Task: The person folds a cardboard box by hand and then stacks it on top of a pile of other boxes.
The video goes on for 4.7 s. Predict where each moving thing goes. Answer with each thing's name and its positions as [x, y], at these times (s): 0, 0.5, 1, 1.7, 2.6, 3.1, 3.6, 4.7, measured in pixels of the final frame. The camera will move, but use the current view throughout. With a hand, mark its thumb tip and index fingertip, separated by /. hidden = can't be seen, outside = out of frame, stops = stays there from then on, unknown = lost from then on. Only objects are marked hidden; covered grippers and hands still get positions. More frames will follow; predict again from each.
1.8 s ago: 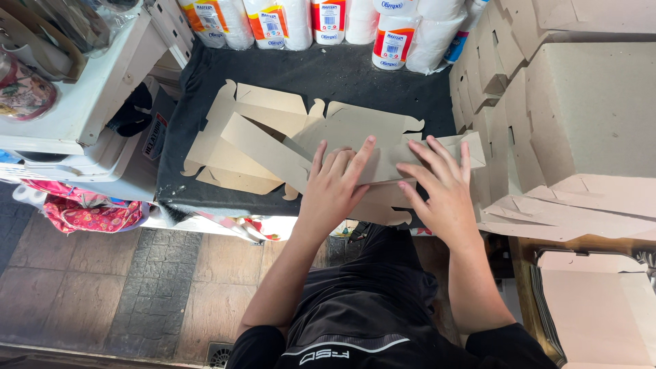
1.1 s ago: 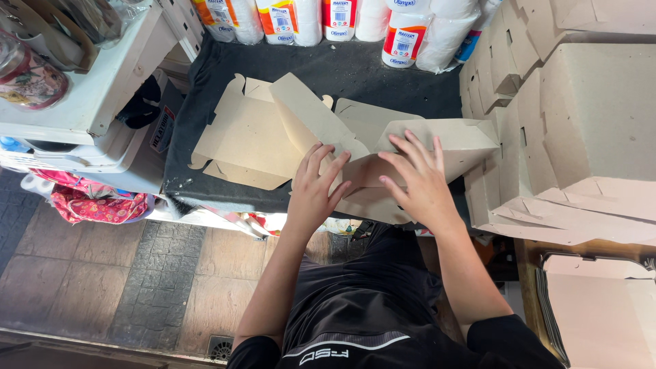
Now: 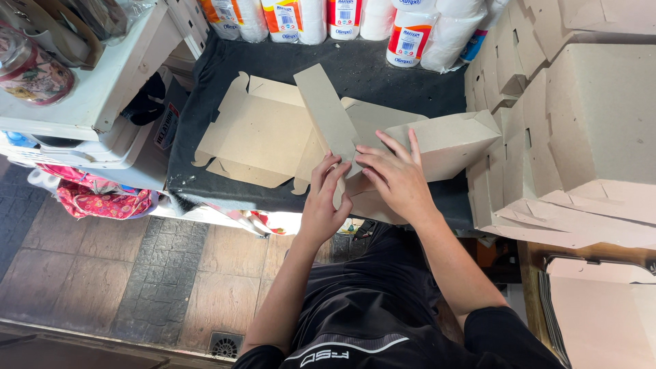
brown cardboard box: [379, 152] [380, 154] [372, 169] [342, 166] [358, 176] [361, 191] [373, 194] [375, 118]
left hand: [344, 193]/[348, 164] [344, 203]/[351, 174] [352, 205]/[334, 195] [332, 212]/[299, 211] [291, 227]/[281, 182] [326, 231]/[292, 178] [326, 216]/[307, 178] [312, 192]/[287, 163]
right hand: [361, 169]/[355, 158] [364, 176]/[361, 167] [382, 181]/[387, 171] [418, 161]/[483, 142] [396, 202]/[406, 170] [388, 213]/[401, 167] [397, 216]/[417, 159] [415, 219]/[465, 156]

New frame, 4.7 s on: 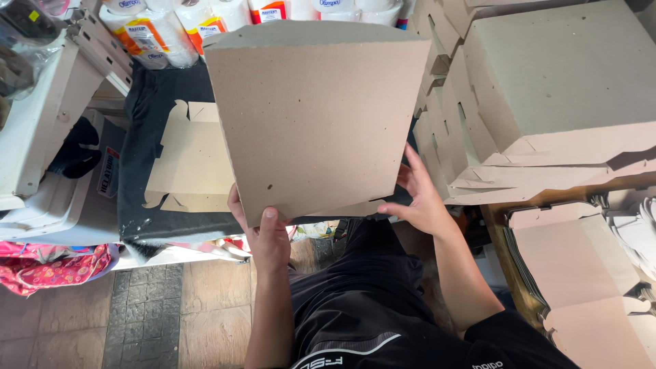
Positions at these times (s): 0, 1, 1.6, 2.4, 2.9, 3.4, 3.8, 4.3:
brown cardboard box: [316, 123] [620, 87] [626, 73] [599, 68] stops
brown cardboard box: [220, 159] [220, 159] [220, 159] [220, 159] [283, 157] [282, 155] stops
left hand: [268, 209]/[238, 186] [484, 149]/[471, 102] [526, 139]/[522, 91] [394, 204]/[395, 190] [357, 229]/[359, 210] [377, 223]/[368, 180] [367, 210]/[363, 183] [365, 207]/[359, 181]
right hand: [374, 212]/[405, 142] outside outside [477, 185]/[480, 181] [391, 207]/[388, 195] [368, 210]/[371, 187] [368, 188]/[378, 192] [365, 196]/[364, 187]

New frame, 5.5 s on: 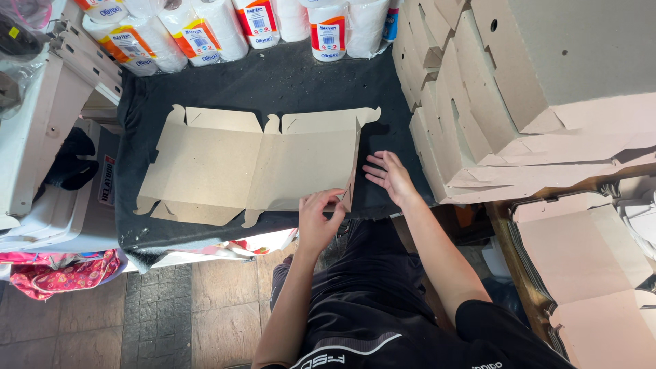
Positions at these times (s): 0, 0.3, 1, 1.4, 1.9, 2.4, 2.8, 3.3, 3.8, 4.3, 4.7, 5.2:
brown cardboard box: [258, 169] [258, 179] [251, 183] [250, 182] [250, 182] [256, 176] [264, 170] [272, 171] [268, 171] [270, 171] [270, 167] [276, 167]
left hand: [341, 205]/[345, 193] [312, 221]/[316, 209] [296, 225]/[300, 214] [300, 222]/[304, 211] [309, 222]/[312, 212] [325, 225]/[316, 212] [307, 212]/[309, 210] [319, 203]/[317, 196] [282, 232]/[267, 231] [274, 216]/[266, 211] [283, 208]/[270, 193] [290, 203]/[285, 183]
right hand: [385, 154]/[375, 155] [383, 120]/[370, 127] [341, 131]/[339, 119] [339, 139]/[337, 122] [341, 143]/[338, 126] [356, 128]/[357, 123] [383, 134]/[383, 133] [391, 164]/[378, 160] [376, 173]/[385, 147] [370, 179]/[377, 154] [371, 176]/[376, 156] [386, 170]/[381, 158]

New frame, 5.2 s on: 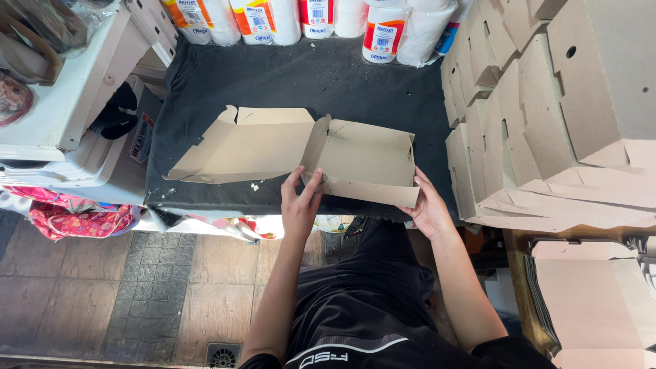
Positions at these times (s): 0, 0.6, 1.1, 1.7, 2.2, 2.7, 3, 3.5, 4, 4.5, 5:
brown cardboard box: [313, 154] [311, 158] [304, 158] [288, 158] [277, 157] [281, 171] [283, 170] [283, 166] stops
left hand: [318, 191]/[319, 171] [324, 191]/[311, 178] [316, 200]/[298, 189] [305, 204]/[277, 188] [281, 215]/[253, 199] [264, 234]/[254, 213] [258, 236]/[255, 217] [264, 233]/[263, 220] [269, 239]/[269, 221] [268, 234]/[265, 217] [266, 231]/[264, 216]
right hand: [418, 179]/[414, 166] [432, 164]/[425, 141] [362, 165]/[380, 121] [355, 187]/[358, 167] [386, 167]/[385, 161] [366, 156]/[354, 157] [362, 154]/[345, 153] [346, 172]/[346, 163] [345, 172]/[347, 164] [345, 177]/[337, 173] [345, 178]/[335, 181]

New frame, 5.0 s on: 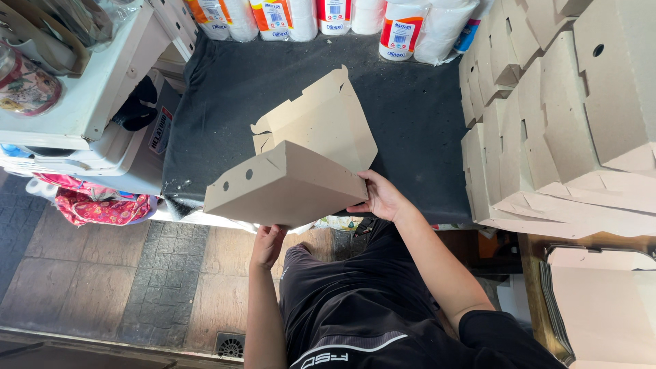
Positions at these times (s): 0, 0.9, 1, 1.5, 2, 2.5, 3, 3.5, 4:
brown cardboard box: [299, 157] [310, 160] [312, 160] [317, 170] [338, 150] [349, 146] [349, 148] stops
left hand: [279, 225]/[277, 209] [275, 218]/[270, 202] [279, 220]/[271, 202] [251, 206]/[253, 185] [280, 166]/[286, 151] [291, 143]/[292, 122] [274, 116]/[254, 87] [269, 107]/[287, 93] [273, 91]/[286, 96]
right hand: [358, 174]/[348, 178] [371, 163]/[367, 158] [380, 152]/[368, 153] [377, 149]/[380, 131] [395, 131]/[402, 120] [412, 120]/[429, 87] [462, 113]/[447, 81] [429, 111]/[427, 88] [415, 117]/[424, 93]

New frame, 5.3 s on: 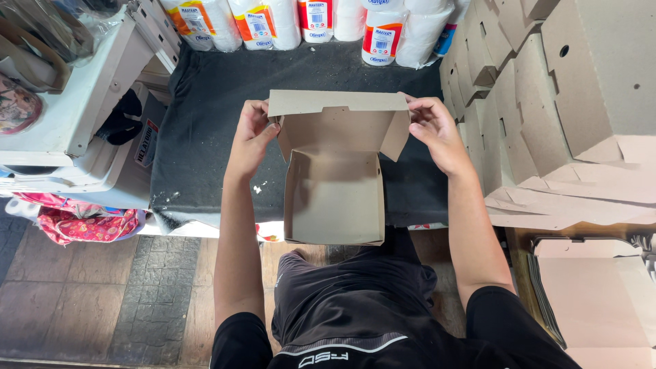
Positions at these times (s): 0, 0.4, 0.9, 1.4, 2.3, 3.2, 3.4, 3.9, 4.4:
left hand: [277, 127]/[268, 118] [281, 116]/[275, 117] [281, 125]/[282, 97] [280, 129]/[281, 105] [278, 123]/[278, 100] [283, 129]/[271, 123] [282, 137]/[263, 105] [295, 141]/[286, 108] [291, 187]/[293, 162]
right hand: [408, 125]/[411, 106] [408, 114]/[405, 104] [407, 119]/[402, 94] [405, 119]/[400, 95] [406, 119]/[402, 94] [407, 126]/[416, 89] [391, 148]/[401, 107] [400, 142]/[402, 106] [394, 188]/[387, 157]

